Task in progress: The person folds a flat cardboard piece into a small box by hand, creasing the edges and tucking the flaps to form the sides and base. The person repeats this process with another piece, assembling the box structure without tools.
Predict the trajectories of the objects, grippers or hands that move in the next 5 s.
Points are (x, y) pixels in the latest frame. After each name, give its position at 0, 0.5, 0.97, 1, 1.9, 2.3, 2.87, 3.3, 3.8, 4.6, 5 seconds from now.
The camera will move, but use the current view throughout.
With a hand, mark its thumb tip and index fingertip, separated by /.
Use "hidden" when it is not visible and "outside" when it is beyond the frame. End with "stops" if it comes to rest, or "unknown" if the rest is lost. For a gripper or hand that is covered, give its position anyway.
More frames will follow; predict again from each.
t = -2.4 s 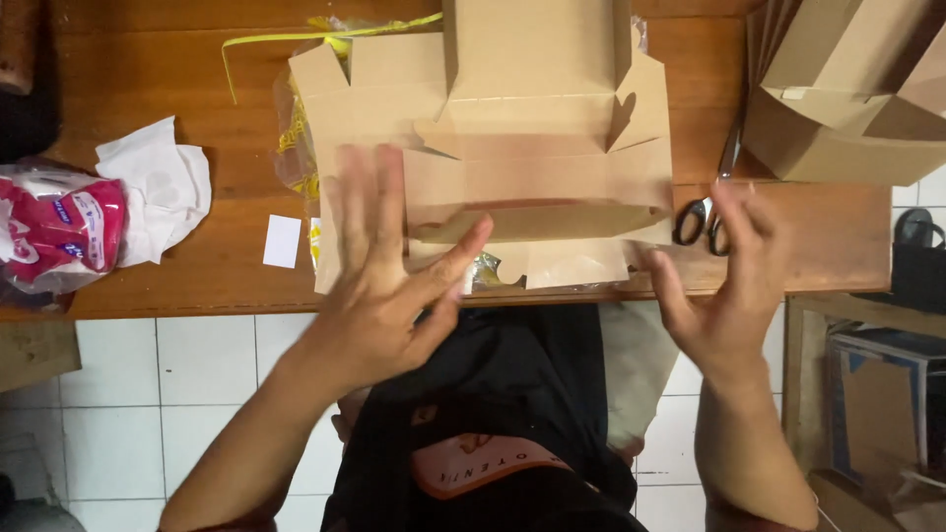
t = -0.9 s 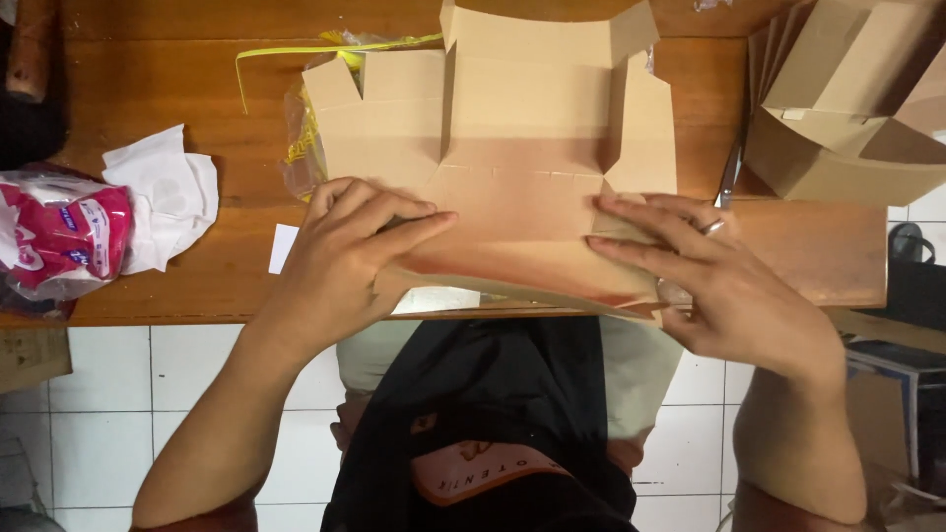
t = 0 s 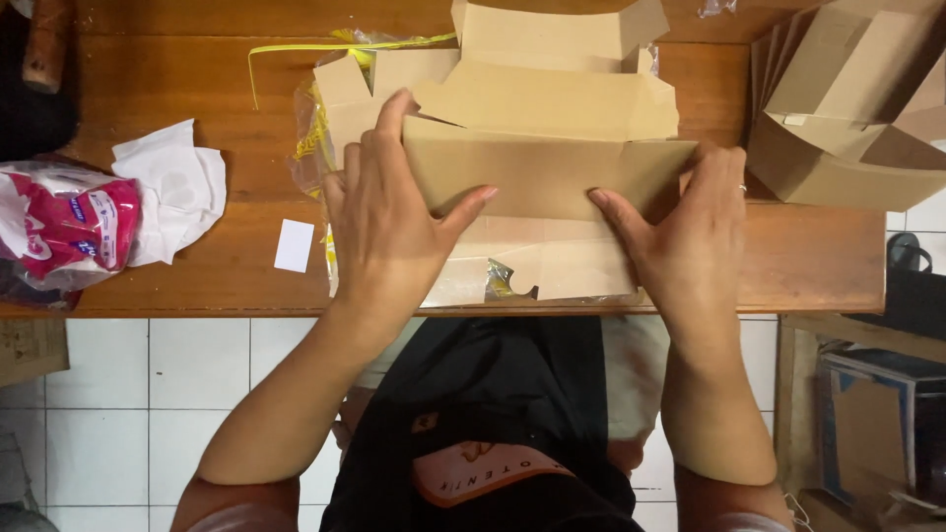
brown cardboard box blank: (544, 140) (545, 141) (545, 135) (543, 134) (534, 138) (536, 132) (544, 189) (540, 240) (539, 262) (536, 280) (540, 245)
left hand: (493, 194)/(403, 104) (462, 195)/(424, 127) (469, 149)/(449, 28) (470, 148)/(447, 35) (513, 259)/(510, 199) (456, 240)/(463, 215) (396, 218)/(407, 229) (373, 258)/(434, 234) (387, 279)/(445, 246) (403, 262)/(468, 248) (473, 300)/(459, 264)
right hand: (596, 194)/(679, 174) (609, 223)/(660, 214) (617, 182)/(678, 185) (616, 182)/(678, 184) (553, 258)/(540, 210) (608, 239)/(616, 213) (698, 282)/(659, 250) (669, 295)/(672, 293) (690, 271)/(613, 240) (660, 266)/(604, 251) (645, 285)/(664, 302)

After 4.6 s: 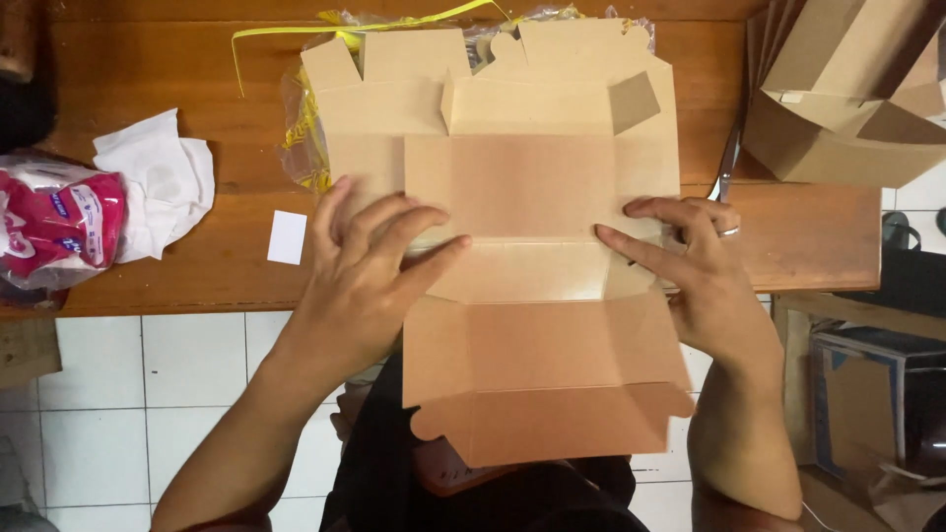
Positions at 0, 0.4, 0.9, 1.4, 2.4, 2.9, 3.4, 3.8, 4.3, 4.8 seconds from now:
brown cardboard box blank: (535, 266) (538, 230) (529, 163) (528, 153) (532, 162) (533, 159) (531, 161) (576, 135) (559, 242) (542, 208)
left hand: (398, 251)/(465, 234) (471, 287)/(456, 251) (495, 236)/(389, 191) (522, 281)/(536, 219) (515, 259)/(513, 258) (525, 253)/(504, 252) (487, 228)/(417, 152) (422, 247)/(372, 167) (384, 244)/(373, 216) (452, 159)/(394, 50)
right hand: (659, 249)/(603, 235) (643, 269)/(663, 285) (592, 234)/(650, 205) (550, 258)/(570, 212) (608, 254)/(623, 224) (590, 246)/(606, 233) (604, 217)/(688, 115) (664, 229)/(729, 225) (693, 295)/(663, 284) (692, 175)/(733, 141)

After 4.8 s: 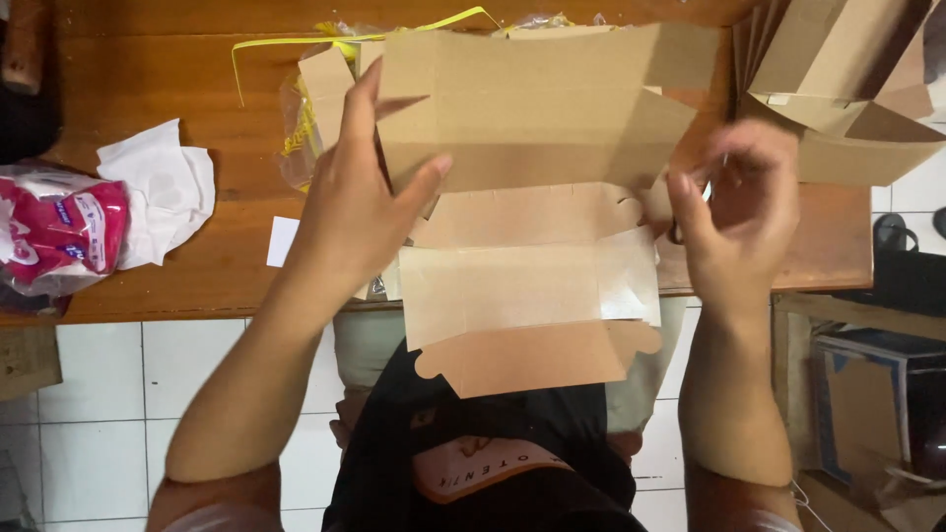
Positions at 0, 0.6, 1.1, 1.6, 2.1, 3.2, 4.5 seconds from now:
brown cardboard box blank: (532, 207) (526, 237) (535, 248) (540, 260) (542, 262) (519, 205) (573, 181)
left hand: (443, 161)/(386, 57) (460, 107)/(454, 49) (460, 124)/(463, 97) (520, 233)/(525, 141) (496, 210)/(502, 148) (509, 76)/(486, 42) (609, 158)/(605, 145)
right hand: (677, 173)/(716, 138) (592, 102)/(594, 53) (590, 116)/(603, 104) (552, 191)/(535, 122) (595, 176)/(628, 98) (628, 139)/(658, 73) (670, 172)/(704, 145)

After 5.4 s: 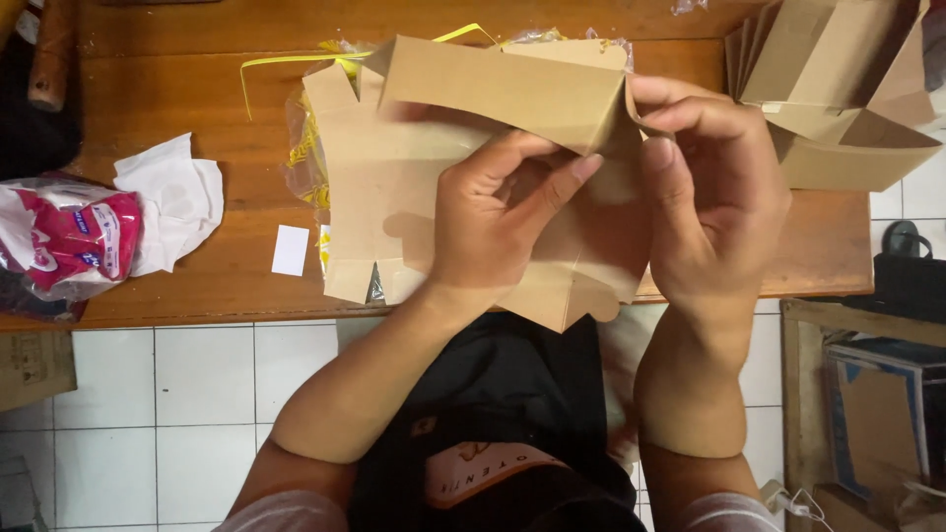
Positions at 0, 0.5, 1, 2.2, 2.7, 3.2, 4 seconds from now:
brown cardboard box blank: (540, 163) (540, 162) (512, 149) (517, 155) (517, 152) (507, 155) (508, 177)
left hand: (593, 167)/(580, 164) (600, 171)/(594, 164) (606, 179)/(603, 167) (606, 184)/(602, 168) (612, 187)/(607, 164) (595, 185)/(590, 170) (587, 222)/(617, 178)
right hand: (666, 139)/(664, 117) (680, 128)/(666, 106) (667, 154)/(668, 141) (639, 155)/(640, 152) (640, 156)/(654, 154) (624, 181)/(647, 156) (626, 174)/(656, 167)

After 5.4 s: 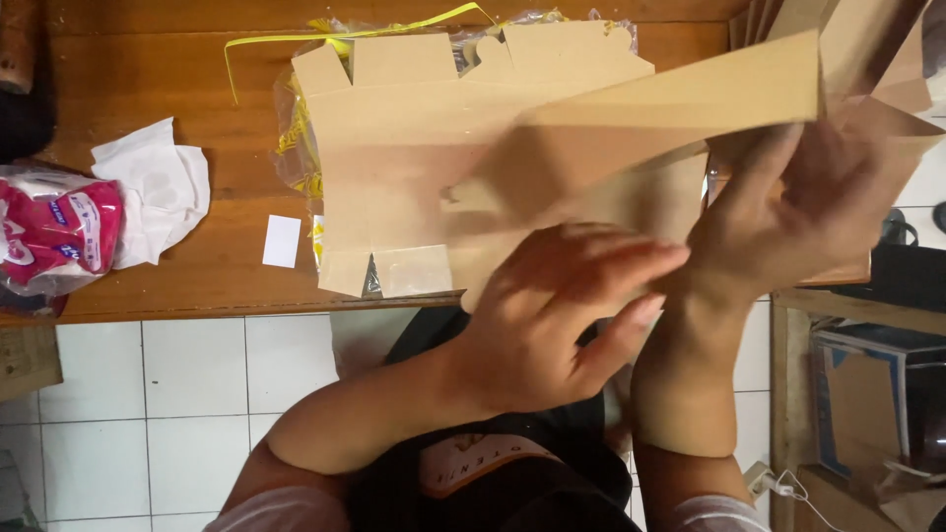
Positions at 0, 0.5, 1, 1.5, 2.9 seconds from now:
brown cardboard box blank: (628, 170) (573, 179) (573, 186) (597, 207) (587, 208)
left hand: (645, 298)/(671, 251) (455, 169)/(445, 158) (486, 200)/(481, 163) (525, 205)/(536, 179) (573, 255)/(566, 189)
right hand: (798, 117)/(854, 86) (727, 93)/(784, 66) (580, 179)/(586, 168) (572, 211)/(586, 195) (562, 257)/(560, 246)

